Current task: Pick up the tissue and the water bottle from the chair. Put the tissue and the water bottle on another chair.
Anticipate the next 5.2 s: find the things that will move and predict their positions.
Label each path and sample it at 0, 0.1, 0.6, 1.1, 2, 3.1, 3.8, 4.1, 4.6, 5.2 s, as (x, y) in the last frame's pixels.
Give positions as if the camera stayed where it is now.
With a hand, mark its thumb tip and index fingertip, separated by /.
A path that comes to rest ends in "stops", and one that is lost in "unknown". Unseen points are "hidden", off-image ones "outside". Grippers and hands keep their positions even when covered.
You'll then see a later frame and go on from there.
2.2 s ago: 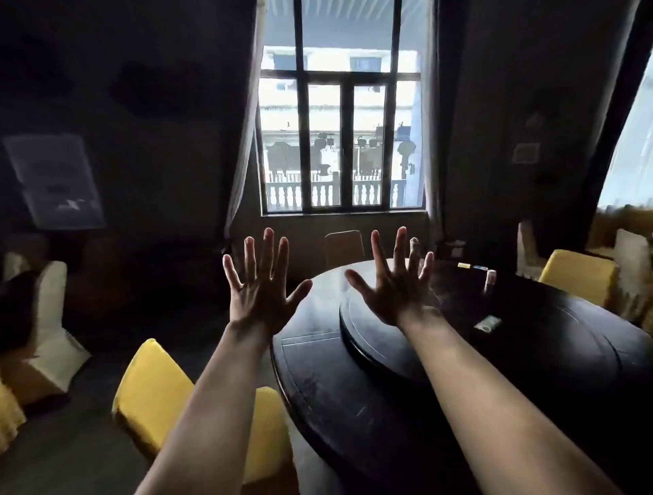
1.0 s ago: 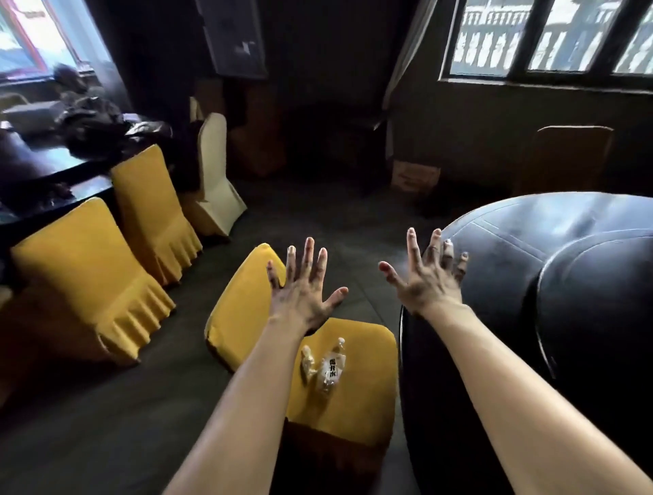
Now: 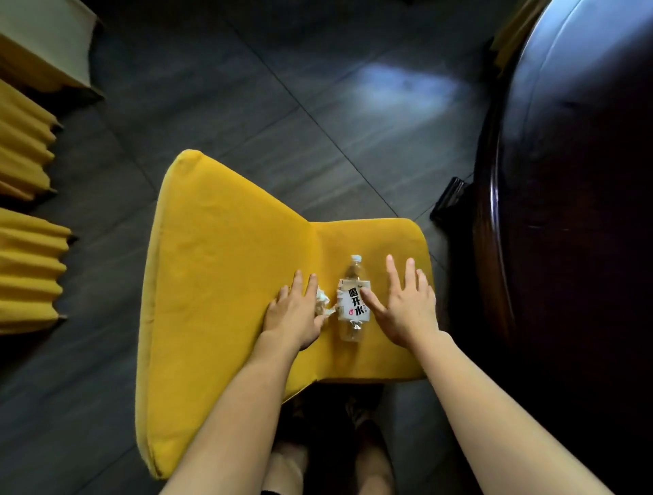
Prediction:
clear plastic water bottle: (354, 300) (354, 300) (353, 300) (352, 300) (361, 198) outside outside outside outside outside
crumpled white tissue: (323, 303) (323, 303) (321, 294) (334, 303) (320, 190) outside outside outside outside outside
left hand: (324, 313)/(311, 270) (321, 316)/(312, 276) (328, 316)/(326, 293) (330, 300)/(330, 297) (325, 199)/(310, 190) outside outside outside outside outside
right hand: (365, 286)/(393, 253) (362, 291)/(388, 261) (359, 301)/(376, 281) (357, 300)/(358, 293) (370, 198)/(370, 189) outside outside outside outside outside

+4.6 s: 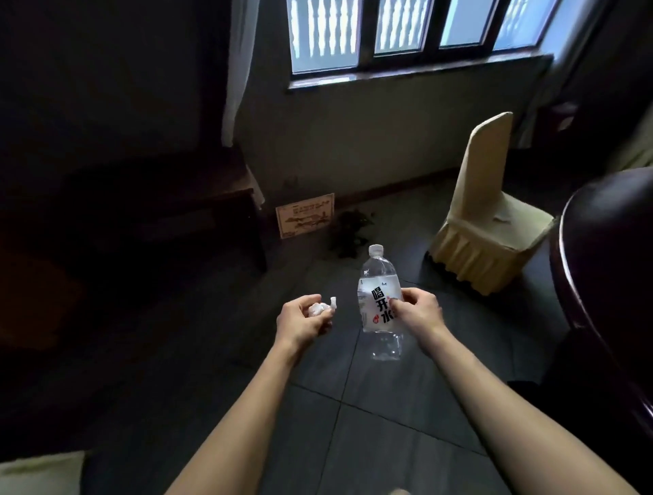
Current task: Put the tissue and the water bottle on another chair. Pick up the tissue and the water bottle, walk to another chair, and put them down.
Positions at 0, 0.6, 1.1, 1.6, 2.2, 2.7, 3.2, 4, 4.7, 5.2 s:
clear plastic water bottle: (381, 303) (435, 214) (471, 183) (492, 157) (525, 160) (529, 181) (517, 203) (521, 223) (548, 164) (528, 102)
crumpled white tissue: (320, 307) (370, 202) (410, 167) (445, 131) (492, 142) (508, 156) (509, 184) (509, 216) (528, 142) (496, 87)
left hand: (332, 314)/(323, 302) (383, 204)/(376, 209) (419, 168)/(412, 169) (450, 130)/(445, 138) (493, 145)/(491, 145) (509, 158)/(507, 159) (508, 187)/(507, 186) (506, 217)/(506, 217) (528, 145)/(526, 146) (497, 91)/(496, 92)
right hand: (389, 300)/(389, 294) (440, 211)/(443, 211) (478, 182)/(480, 182) (498, 156)/(498, 158) (532, 161)/(530, 163) (534, 181)/(532, 183) (520, 206)/(521, 203) (524, 226)/(523, 224) (552, 165)/(551, 165) (532, 101)/(532, 104)

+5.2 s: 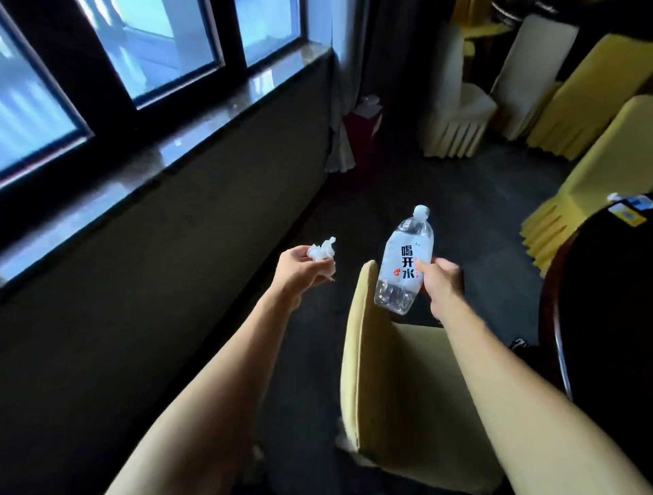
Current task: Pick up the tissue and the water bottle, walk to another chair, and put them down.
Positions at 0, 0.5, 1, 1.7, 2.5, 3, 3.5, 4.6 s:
clear plastic water bottle: (405, 261) (322, 223) (351, 168) (421, 131) (501, 105) (563, 97) (624, 104) outside
crumpled white tissue: (322, 252) (250, 213) (298, 148) (375, 103) (464, 77) (526, 73) (589, 81) outside
left hand: (333, 269)/(328, 262) (255, 223)/(256, 222) (302, 156)/(301, 155) (375, 109)/(376, 109) (462, 81)/(460, 83) (525, 76)/(524, 79) (587, 84)/(586, 86) outside
right hand: (416, 265)/(414, 262) (330, 224)/(331, 221) (360, 169)/(360, 167) (427, 130)/(427, 132) (506, 109)/(505, 104) (567, 100)/(563, 99) (627, 106)/(623, 106) outside

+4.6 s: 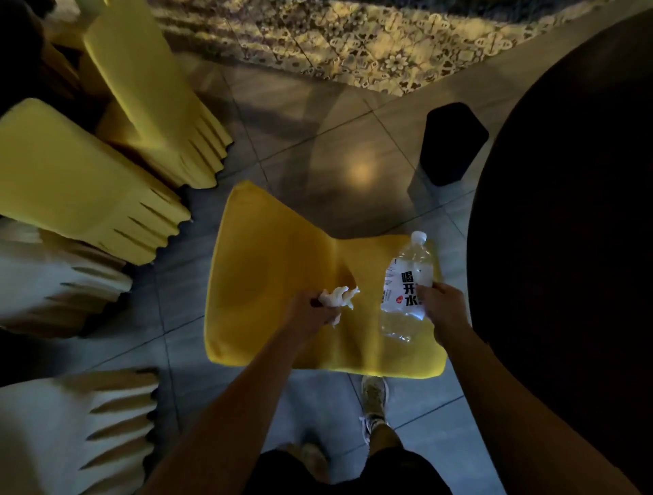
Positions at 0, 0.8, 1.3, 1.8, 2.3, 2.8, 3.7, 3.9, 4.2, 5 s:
clear plastic water bottle: (406, 288) (386, 286) (392, 266) (387, 169) (289, 130) (203, 136) (256, 37) (272, 23) outside outside
crumpled white tissue: (332, 300) (353, 297) (355, 269) (336, 174) (218, 141) (126, 149) (201, 24) (222, 7) outside outside
left hand: (336, 316)/(335, 310) (358, 304)/(355, 301) (355, 279)/(355, 275) (341, 186)/(335, 177) (223, 153)/(220, 141) (126, 158)/(131, 149) (200, 28)/(204, 23) (220, 10)/(226, 4) outside outside
right hand: (416, 293)/(411, 288) (394, 284)/(396, 282) (400, 263)/(402, 262) (398, 167)/(397, 168) (301, 132)/(298, 126) (210, 135)/(214, 131) (261, 32)/(266, 35) (277, 17)/(282, 20) outside outside

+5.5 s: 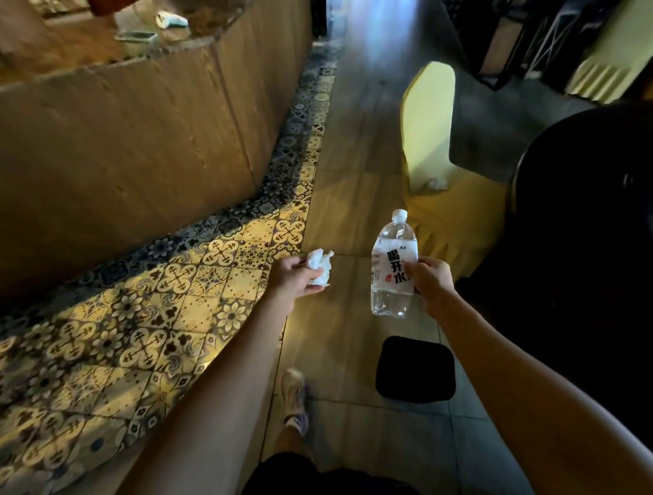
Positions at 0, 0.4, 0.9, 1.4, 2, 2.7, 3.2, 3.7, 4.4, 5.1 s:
clear plastic water bottle: (394, 265) (399, 197) (426, 163) (465, 124) (479, 120) (470, 170) (475, 180) (500, 137) (536, 111) (510, 274)
crumpled white tissue: (319, 265) (340, 182) (380, 145) (425, 113) (452, 115) (445, 181) (451, 184) (474, 136) (522, 95) (507, 230)
crumpled white tissue: (437, 184) (437, 184) (437, 184) (437, 184) (437, 184) (442, 187) (451, 190) hidden hidden hidden
left hand: (321, 274)/(315, 261) (341, 185)/(339, 175) (380, 146)/(381, 139) (426, 112)/(425, 109) (452, 112)/(451, 112) (448, 175)/(444, 177) (459, 180)/(456, 180) (479, 132)/(474, 128) (518, 92)/(523, 87) (502, 223)/(510, 221)
right hand: (404, 266)/(400, 264) (407, 197)/(403, 199) (433, 166)/(431, 164) (472, 124)/(470, 125) (484, 122)/(483, 124) (474, 174)/(473, 176) (479, 183)/(478, 186) (505, 138)/(504, 143) (541, 115)/(541, 118) (514, 284)/(515, 290)

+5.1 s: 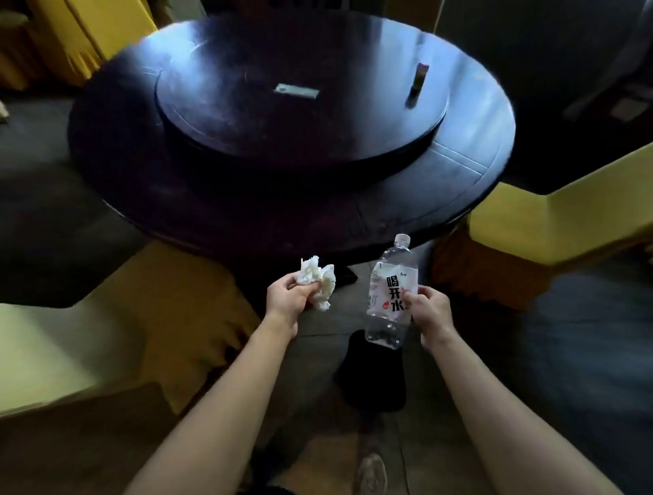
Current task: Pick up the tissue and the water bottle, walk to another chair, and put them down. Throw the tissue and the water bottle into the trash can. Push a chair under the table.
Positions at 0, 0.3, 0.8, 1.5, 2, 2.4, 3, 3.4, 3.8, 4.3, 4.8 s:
clear plastic water bottle: (392, 293) (428, 342) (411, 373) (379, 358) (379, 358) hidden hidden hidden hidden hidden hidden
crumpled white tissue: (317, 281) (363, 339) (374, 364) (374, 360) (374, 360) hidden hidden hidden hidden hidden hidden
chair with pale yellow cover: (112, 337) (112, 337) (112, 337) (112, 337) (112, 337) (112, 337) (112, 337) (112, 337) (112, 337) (112, 337) (113, 323)
left hand: (321, 288)/(316, 278) (369, 347)/(362, 338) (377, 365)/(364, 357) (353, 367)/(346, 359) (359, 342)/(340, 329) (285, 335)/(239, 306) outside outside outside outside outside
right hand: (401, 291)/(400, 290) (434, 341)/(433, 339) (416, 373)/(415, 371) (385, 367)/(387, 364) (394, 326)/(401, 320) (326, 301)/(347, 258) outside outside outside outside outside

